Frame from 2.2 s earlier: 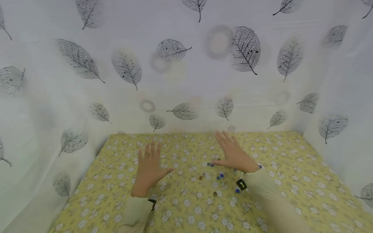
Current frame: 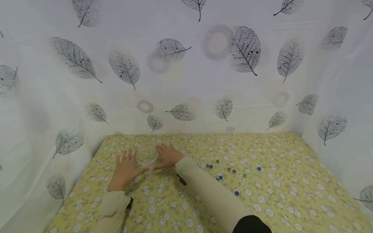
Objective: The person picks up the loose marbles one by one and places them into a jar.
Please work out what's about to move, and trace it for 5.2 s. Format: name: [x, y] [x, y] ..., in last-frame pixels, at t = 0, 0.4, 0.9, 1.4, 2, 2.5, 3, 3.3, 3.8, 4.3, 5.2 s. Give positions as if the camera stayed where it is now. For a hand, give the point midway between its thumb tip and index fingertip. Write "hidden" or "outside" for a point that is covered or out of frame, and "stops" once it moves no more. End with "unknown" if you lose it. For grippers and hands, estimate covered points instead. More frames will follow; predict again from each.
clear round plastic jar: [147, 159] [147, 158] [151, 155] [167, 159] [180, 172] [180, 178] stops
left hand: [142, 159] [141, 158] [147, 156] [162, 160] [175, 172] [174, 178] [174, 172] [177, 172] stops

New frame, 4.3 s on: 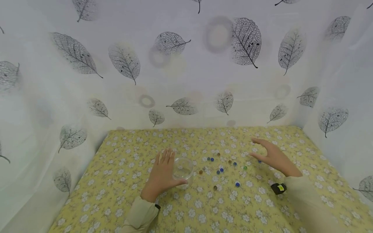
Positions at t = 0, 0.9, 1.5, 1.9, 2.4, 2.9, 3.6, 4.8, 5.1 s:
blue glass marble: [259, 161] [259, 161] [260, 161] [261, 161] [261, 161] [259, 159] [240, 143] [197, 154] [192, 159]
right hand: [251, 147] [259, 157] [259, 162] [258, 163] [259, 163] [258, 161] [239, 145] [196, 155] [190, 159]

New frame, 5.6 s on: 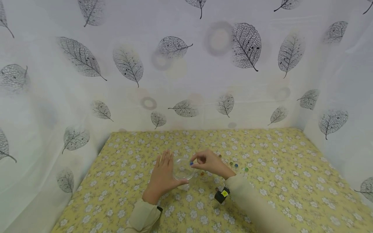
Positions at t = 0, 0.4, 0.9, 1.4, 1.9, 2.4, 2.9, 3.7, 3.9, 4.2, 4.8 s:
right hand: [190, 165] [190, 164] [196, 160] [215, 153] [233, 155] [243, 159] [246, 166] [247, 171] stops

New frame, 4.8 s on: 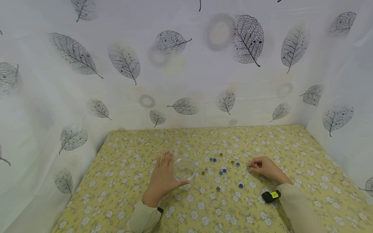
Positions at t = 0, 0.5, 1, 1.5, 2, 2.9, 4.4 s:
green glass marble: [248, 168] [242, 160] [225, 147] [201, 150] [188, 157] [184, 162] hidden
right hand: [248, 170] [242, 161] [224, 148] [200, 151] [187, 158] [183, 164] [213, 156]

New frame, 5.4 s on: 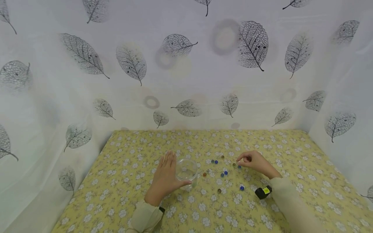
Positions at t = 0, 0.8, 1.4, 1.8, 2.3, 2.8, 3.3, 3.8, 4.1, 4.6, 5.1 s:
gray-blue glass marble: [240, 167] [240, 167] [239, 167] [239, 168] [240, 169] [242, 167] [242, 168] [242, 162] [239, 156] [229, 149] [218, 147]
right hand: [237, 163] [239, 166] [239, 168] [238, 169] [239, 172] [240, 170] [240, 171] [241, 164] [237, 159] [227, 152] [216, 150]

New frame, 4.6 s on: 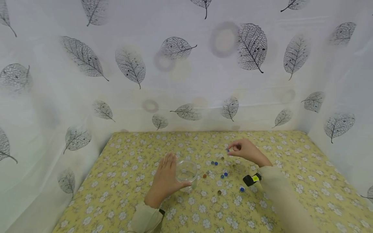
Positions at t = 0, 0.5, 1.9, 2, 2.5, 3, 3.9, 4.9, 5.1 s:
gray-blue glass marble: [228, 150] [217, 148] [195, 155] [194, 156] [190, 161] [188, 164] hidden hidden hidden
right hand: [226, 153] [216, 151] [192, 157] [192, 158] [189, 163] [188, 166] [188, 165] [206, 161] [213, 161]

